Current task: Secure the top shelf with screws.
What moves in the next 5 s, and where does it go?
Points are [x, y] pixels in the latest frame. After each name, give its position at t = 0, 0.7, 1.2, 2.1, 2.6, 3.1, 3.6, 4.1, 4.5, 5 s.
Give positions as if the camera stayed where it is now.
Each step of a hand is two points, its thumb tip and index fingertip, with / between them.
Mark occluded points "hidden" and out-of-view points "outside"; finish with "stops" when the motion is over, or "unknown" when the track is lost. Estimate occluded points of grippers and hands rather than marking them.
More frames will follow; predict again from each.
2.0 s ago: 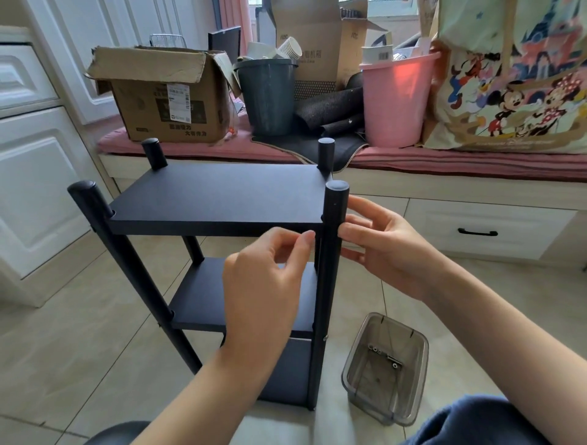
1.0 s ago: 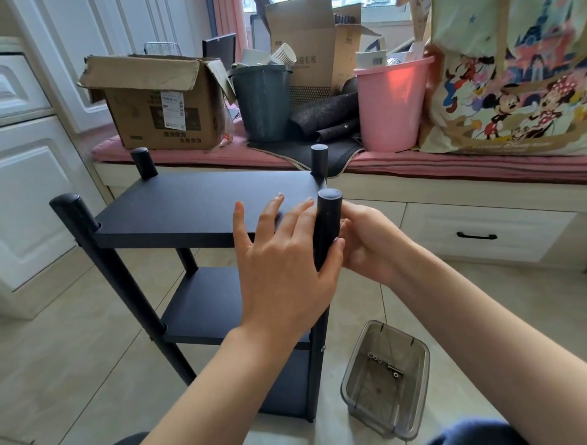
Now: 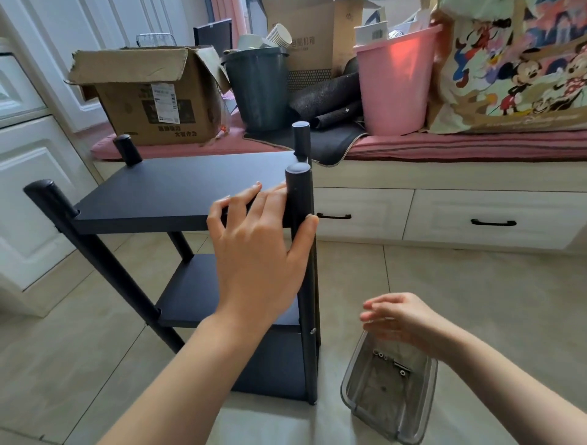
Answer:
black three-tier shelf rack: [202, 275] [220, 277] [227, 279] [223, 281] [202, 287] [178, 294] [81, 299] [29, 333] [71, 369] [154, 370]
left hand: [312, 210]/[293, 198] [308, 206]/[294, 201] [308, 208]/[297, 199] [313, 205]/[300, 199] [320, 208]/[299, 188] [299, 216]/[278, 189] [149, 182]/[148, 173] outside outside [50, 359]/[60, 350]
right hand: [372, 307]/[364, 310] [390, 360]/[386, 364] [386, 355]/[381, 362] [384, 359]/[383, 356] [350, 283]/[341, 294] [302, 267]/[293, 281] [222, 238]/[221, 252] [107, 240]/[114, 249] [94, 270]/[95, 284] [134, 317]/[143, 320]

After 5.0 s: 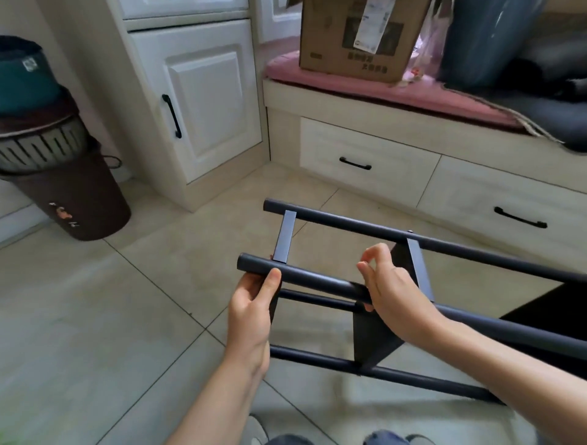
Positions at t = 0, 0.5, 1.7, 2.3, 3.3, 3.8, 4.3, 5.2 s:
black three-tier shelf rack: [381, 330] [376, 346] [385, 322] [383, 321] [378, 329] stops
left hand: [276, 271]/[277, 264] [274, 300]/[274, 292] [278, 311]/[283, 270] [277, 313]/[289, 271] [272, 324]/[285, 280] stops
right hand: [359, 261]/[365, 268] [352, 281]/[360, 289] [295, 286]/[296, 292] [282, 289]/[278, 290] [275, 312]/[281, 309] [269, 312]/[279, 320] stops

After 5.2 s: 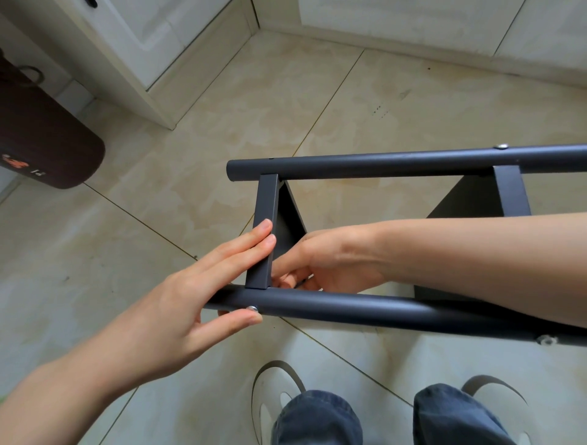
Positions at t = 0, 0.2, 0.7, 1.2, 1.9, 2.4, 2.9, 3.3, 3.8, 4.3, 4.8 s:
left hand: [260, 311]/[273, 232] [260, 312]/[274, 231] [263, 304]/[265, 243] [266, 311]/[274, 245] stops

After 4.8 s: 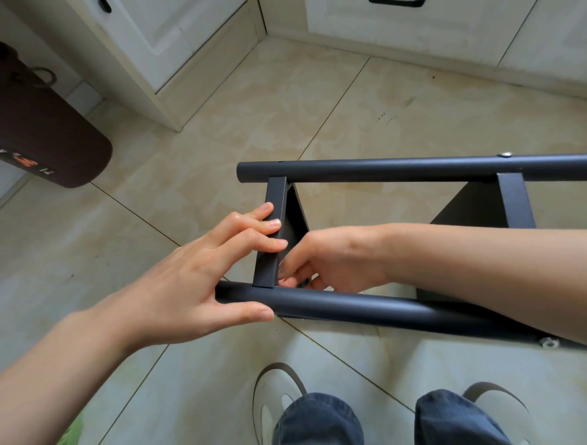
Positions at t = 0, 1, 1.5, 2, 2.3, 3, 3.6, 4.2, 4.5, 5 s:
black three-tier shelf rack: [451, 308] [454, 310] [487, 297] [487, 278] [486, 270] [524, 214] hidden hidden hidden hidden
left hand: [275, 312]/[284, 246] [277, 311]/[285, 245] [278, 305]/[288, 241] [285, 297]/[246, 257] [292, 268]/[286, 264] [310, 153]/[231, 153] unknown
right hand: [277, 277]/[284, 283] [272, 277]/[285, 292] [331, 221]/[320, 228] [372, 160]/[362, 146] [376, 154]/[367, 142] [424, 19]/outside unknown

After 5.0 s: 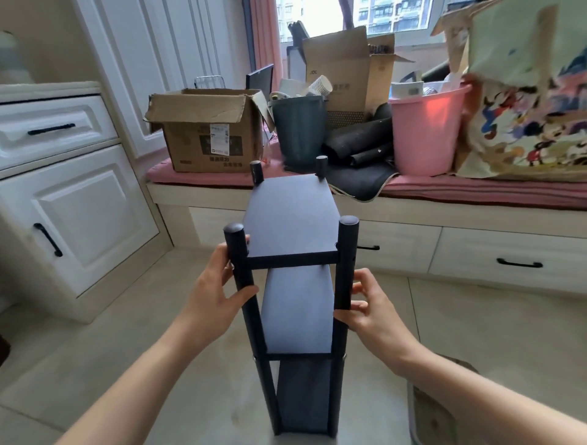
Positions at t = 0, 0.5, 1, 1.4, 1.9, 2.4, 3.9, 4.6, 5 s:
black three-tier shelf rack: [297, 310] [309, 320] [323, 318] [320, 311] [322, 314] [320, 318] [320, 344] [340, 339] [356, 339]
left hand: [252, 288]/[250, 237] [285, 282]/[298, 204] [307, 274]/[319, 242] [300, 268]/[319, 240] [305, 253]/[327, 238] [305, 254]/[325, 239] [350, 294]/[337, 232] [374, 287]/[343, 244] [380, 278]/[355, 248]
right hand: [332, 309]/[337, 283] [337, 319]/[342, 299] [354, 306]/[331, 281] [346, 195]/[341, 201] [328, 185]/[324, 182] [329, 187]/[324, 181] [363, 250]/[355, 221] [415, 294]/[411, 284] [426, 385]/[427, 387]

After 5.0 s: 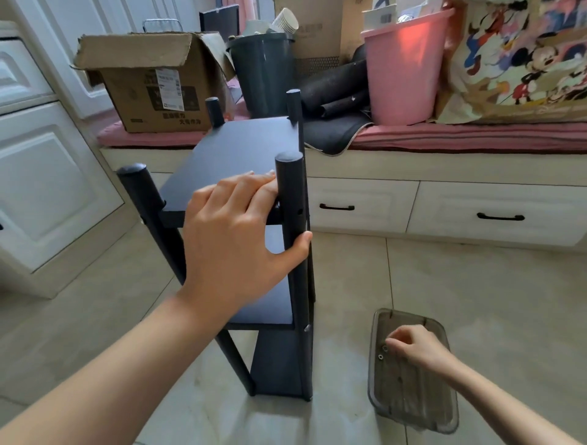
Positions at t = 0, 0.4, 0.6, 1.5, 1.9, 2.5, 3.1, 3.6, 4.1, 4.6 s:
black three-tier shelf rack: [271, 298] [272, 300] [273, 300] [271, 298] [276, 293] [272, 296] [248, 298] [234, 304] stops
translucent gray plastic container: [411, 374] [396, 363] [392, 362] [357, 374] stops
long silver screw: hidden hidden hidden hidden hidden [341, 350] [301, 203] [285, 226] [290, 227] [280, 232]
left hand: [302, 225]/[273, 190] [305, 223]/[274, 191] [305, 223]/[275, 192] [304, 222]/[278, 192] [304, 222]/[276, 192] [306, 227]/[280, 193] [292, 246]/[271, 201] [284, 251]/[264, 203] [281, 254]/[263, 200] [287, 248]/[265, 199]
right hand: [384, 344]/[385, 346] [344, 368]/[361, 343] [334, 373]/[359, 341] [361, 358]/[356, 359] [351, 358]/[349, 356] [345, 356]/[349, 352] [312, 217]/[332, 213] [299, 241]/[312, 241] [300, 243]/[312, 243] [282, 253]/[293, 249]

